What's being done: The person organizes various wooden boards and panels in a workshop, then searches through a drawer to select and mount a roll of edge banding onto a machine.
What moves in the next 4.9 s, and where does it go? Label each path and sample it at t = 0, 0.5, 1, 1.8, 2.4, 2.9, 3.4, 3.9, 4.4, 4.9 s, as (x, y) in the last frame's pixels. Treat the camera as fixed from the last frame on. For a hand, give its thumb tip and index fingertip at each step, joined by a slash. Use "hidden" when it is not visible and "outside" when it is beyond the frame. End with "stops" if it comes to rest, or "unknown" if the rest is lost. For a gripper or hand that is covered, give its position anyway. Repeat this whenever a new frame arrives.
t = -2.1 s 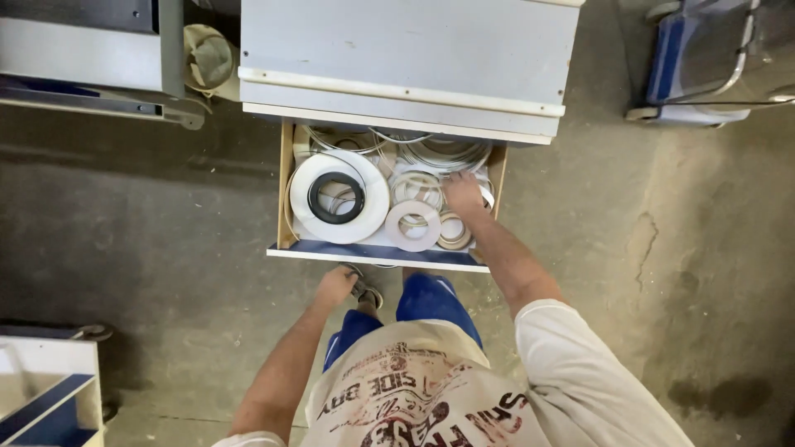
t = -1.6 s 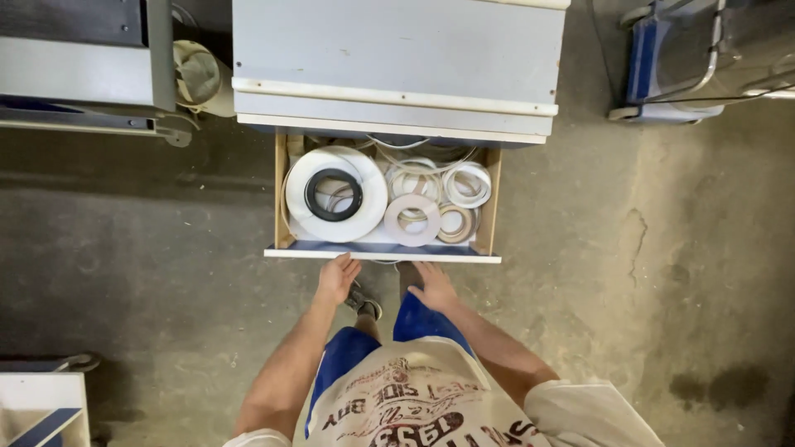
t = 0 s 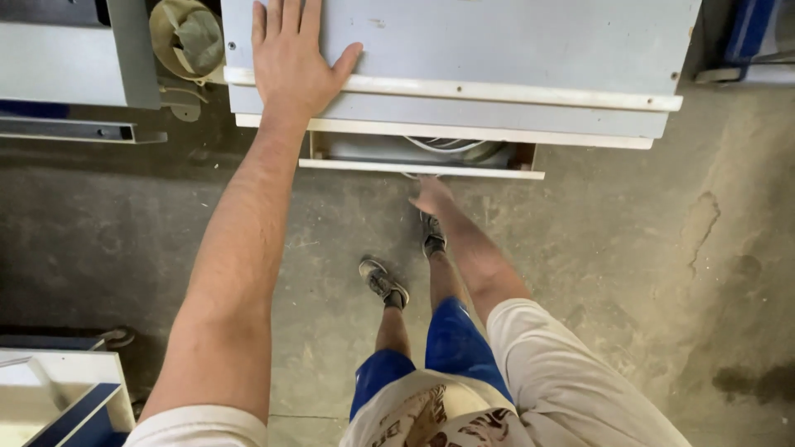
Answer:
blue-fronted drawer of large banding coils: (422, 156) (419, 201) (418, 213) stops
large white edge banding roll: hidden (373, 174) (373, 174) (371, 193) (496, 436) hidden hidden hidden hidden hidden
right hand: (408, 200)/(419, 178) (405, 277)/(417, 266) (410, 220)/(423, 224) (394, 188)/(394, 162) (457, 244)/(440, 235) outside outside outside outside outside

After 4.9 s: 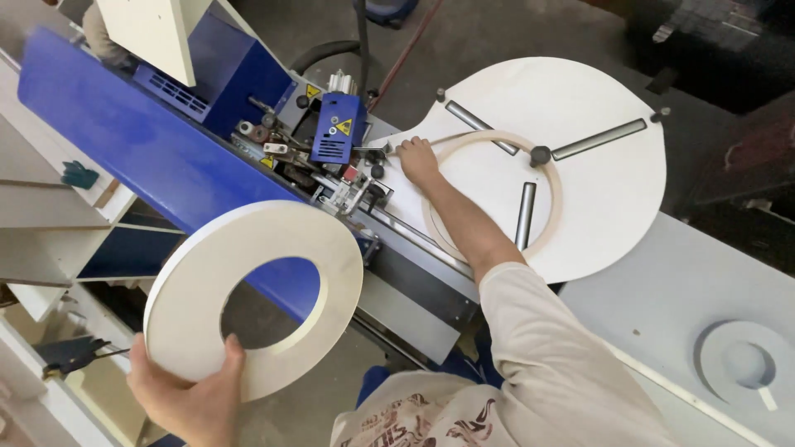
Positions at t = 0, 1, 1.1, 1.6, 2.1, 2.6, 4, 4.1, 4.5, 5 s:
large white edge banding roll: (255, 300) (225, 292) (232, 288) (292, 216) (482, 143) (525, 157) (507, 167) stops
thin beige edge banding coil: (492, 199) (498, 195) (488, 202) (505, 194) (737, 243) outside (730, 358) (689, 349) outside outside
left hand: (229, 339)/(135, 341) (208, 330)/(120, 328) (214, 324)/(128, 320) (263, 242)/(187, 217) (444, 153)/(405, 125) (499, 159)/(469, 140) (475, 179)/(454, 179) (493, 208)/(487, 209) (478, 383)/(462, 395) outside
right hand: (406, 157)/(402, 158) (440, 155)/(442, 155) (418, 177)/(425, 176) (441, 187)/(451, 184) (699, 309)/(721, 295) outside (682, 434)/(704, 425) (615, 414)/(642, 399) (428, 427)/(454, 412) outside

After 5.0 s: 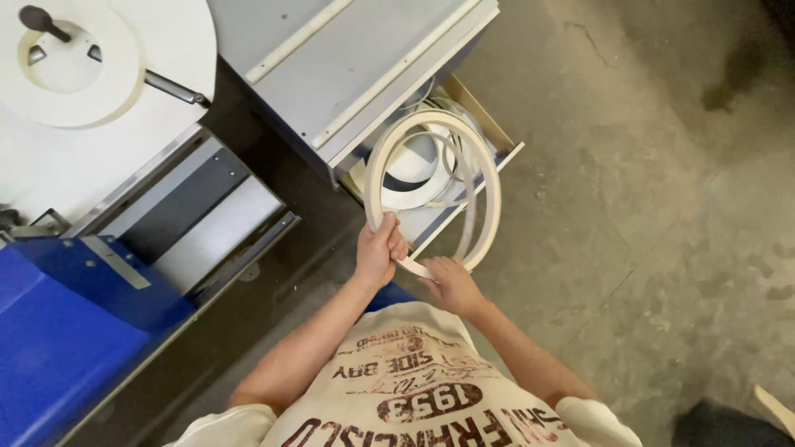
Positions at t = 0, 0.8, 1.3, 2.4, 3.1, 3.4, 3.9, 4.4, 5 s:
blue-fronted drawer of large banding coils: (435, 168) (435, 168) (440, 147) (417, 133) (428, 154) stops
thin beige edge banding coil: (434, 192) (441, 122) (427, 113) (427, 113) (400, 147) (408, 148) (409, 146) (414, 145) (415, 136)
left hand: (392, 212)/(396, 221) (411, 257)/(403, 267) (437, 232)/(430, 241) (438, 240)/(432, 250) (394, 192)/(392, 202) (405, 189)/(391, 210) (422, 193)/(421, 182) (420, 201)/(424, 181) (420, 203)/(420, 183)
right hand: (419, 279)/(420, 264) (430, 198)/(427, 194) (435, 208)/(442, 215) (423, 144)/(423, 139) (448, 186)/(451, 190) (446, 198)/(450, 196) (446, 211)/(448, 215) (435, 214)/(433, 216) (456, 193)/(458, 189)

